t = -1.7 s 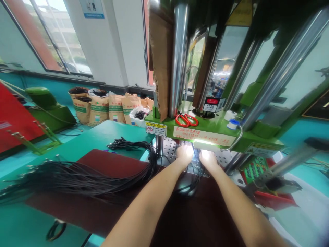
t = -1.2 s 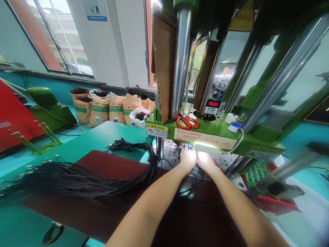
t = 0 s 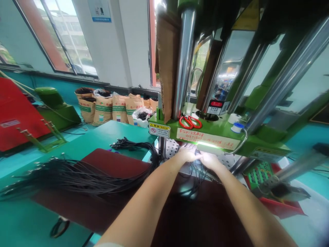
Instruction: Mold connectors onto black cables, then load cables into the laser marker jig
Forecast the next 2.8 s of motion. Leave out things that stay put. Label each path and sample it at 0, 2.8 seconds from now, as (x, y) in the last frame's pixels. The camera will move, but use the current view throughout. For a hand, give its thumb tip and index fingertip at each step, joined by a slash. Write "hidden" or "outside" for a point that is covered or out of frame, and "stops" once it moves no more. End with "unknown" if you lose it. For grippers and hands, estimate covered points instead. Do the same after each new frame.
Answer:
left hand: (200, 155)/(198, 146) (128, 234)/(124, 224)
right hand: (199, 154)/(198, 151) outside

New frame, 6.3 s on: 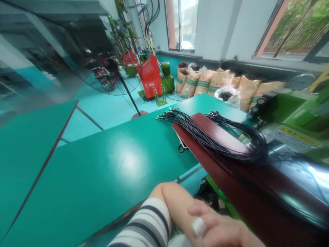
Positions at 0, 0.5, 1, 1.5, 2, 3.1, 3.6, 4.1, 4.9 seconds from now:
large bundle of black cables: (216, 145) (216, 145) (216, 145) (207, 140) (203, 140) (176, 149) (234, 181) hidden hidden

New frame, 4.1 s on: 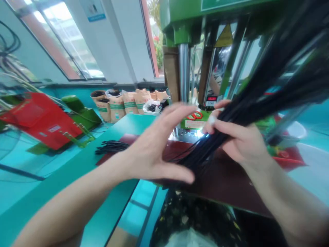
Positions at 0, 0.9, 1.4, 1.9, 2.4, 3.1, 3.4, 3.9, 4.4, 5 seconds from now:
large bundle of black cables: (211, 144) hidden hidden (191, 180) (199, 172) (184, 173) (181, 177) (173, 178) (169, 172) (167, 167)
small bunch of black cables with metal plugs: hidden hidden hidden hidden hidden hidden (229, 209) outside (260, 232) (258, 209)
left hand: (189, 172)/(191, 111) (180, 225)/(185, 221) (212, 214)/(205, 204) (172, 191)/(167, 196) (186, 178)/(186, 179) (207, 181)/(197, 185) (214, 211)/(208, 214) (221, 220)/(214, 180) (201, 177)/(200, 176) (191, 166)/(189, 167)

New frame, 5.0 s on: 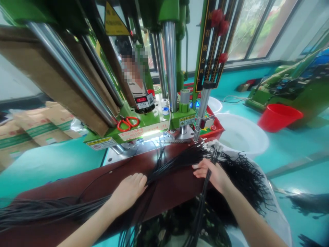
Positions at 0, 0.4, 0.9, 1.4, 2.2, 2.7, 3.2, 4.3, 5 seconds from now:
large bundle of black cables: (123, 193) (106, 204) stops
small bunch of black cables with metal plugs: (205, 189) (203, 191) (161, 206) (173, 200) (174, 194) (155, 181) (155, 182) (170, 180) (172, 181)
metal jig bar: hidden hidden (172, 144) (172, 144) (172, 144) (175, 142) (176, 146) (184, 157) (178, 159)
left hand: (145, 182)/(144, 182) (176, 236)/(175, 196) (147, 242)/outside (175, 195)/(175, 205) (185, 187)/(183, 193) (164, 169)/(164, 175) (165, 173)/(163, 177) (178, 168)/(181, 174) (184, 170)/(184, 175)
right hand: (202, 159)/(200, 166) (205, 153)/(201, 166) (173, 174)/(167, 177) (174, 173)/(165, 164) (162, 176)/(154, 175) (177, 145)/(174, 139) (187, 151)/(185, 152) (193, 168)/(189, 159) (189, 172)/(185, 162)

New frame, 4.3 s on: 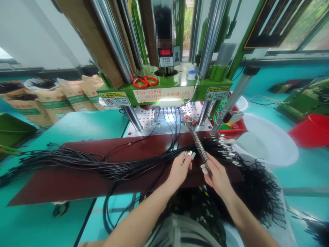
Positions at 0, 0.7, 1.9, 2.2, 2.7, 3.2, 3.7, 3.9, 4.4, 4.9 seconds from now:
small bunch of black cables with metal plugs: (182, 165) (184, 167) (170, 163) (175, 162) (173, 162) (174, 161) (171, 161) (172, 162) (173, 163) (170, 159)
metal jig bar: (199, 148) (193, 148) (193, 150) (192, 151) (191, 151) (191, 151) (193, 148) (192, 151) (188, 153) (193, 150)
left hand: (192, 156)/(193, 162) (198, 160)/(196, 164) (179, 148)/(181, 151) (188, 154)/(183, 158) (187, 152)/(182, 157) (188, 152)/(183, 158) (177, 145)/(178, 151) (179, 146)/(179, 155) (184, 149)/(179, 160) (173, 139)/(172, 145)
right hand: (207, 160)/(203, 151) (203, 162)/(199, 153) (202, 161)/(198, 154) (202, 162)/(197, 156) (202, 163)/(197, 155) (202, 163)/(197, 156) (204, 162)/(200, 154) (204, 163)/(199, 155) (201, 166)/(196, 158) (205, 163)/(200, 156)

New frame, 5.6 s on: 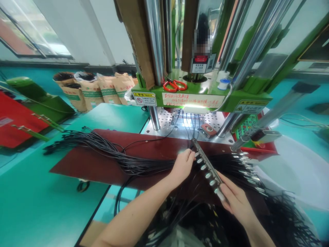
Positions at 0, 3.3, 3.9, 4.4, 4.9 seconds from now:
metal jig bar: (208, 165) (213, 155) (213, 155) (213, 155) hidden
set of black cables with molded connectors: (192, 129) (192, 129) (189, 133) (186, 138) (172, 145)
metal jig bar: hidden hidden hidden (184, 126) (166, 130)
left hand: (194, 152)/(194, 160) (179, 128)/(179, 132) (183, 122)/(185, 125) (184, 136)/(194, 136) (174, 148)/(172, 160)

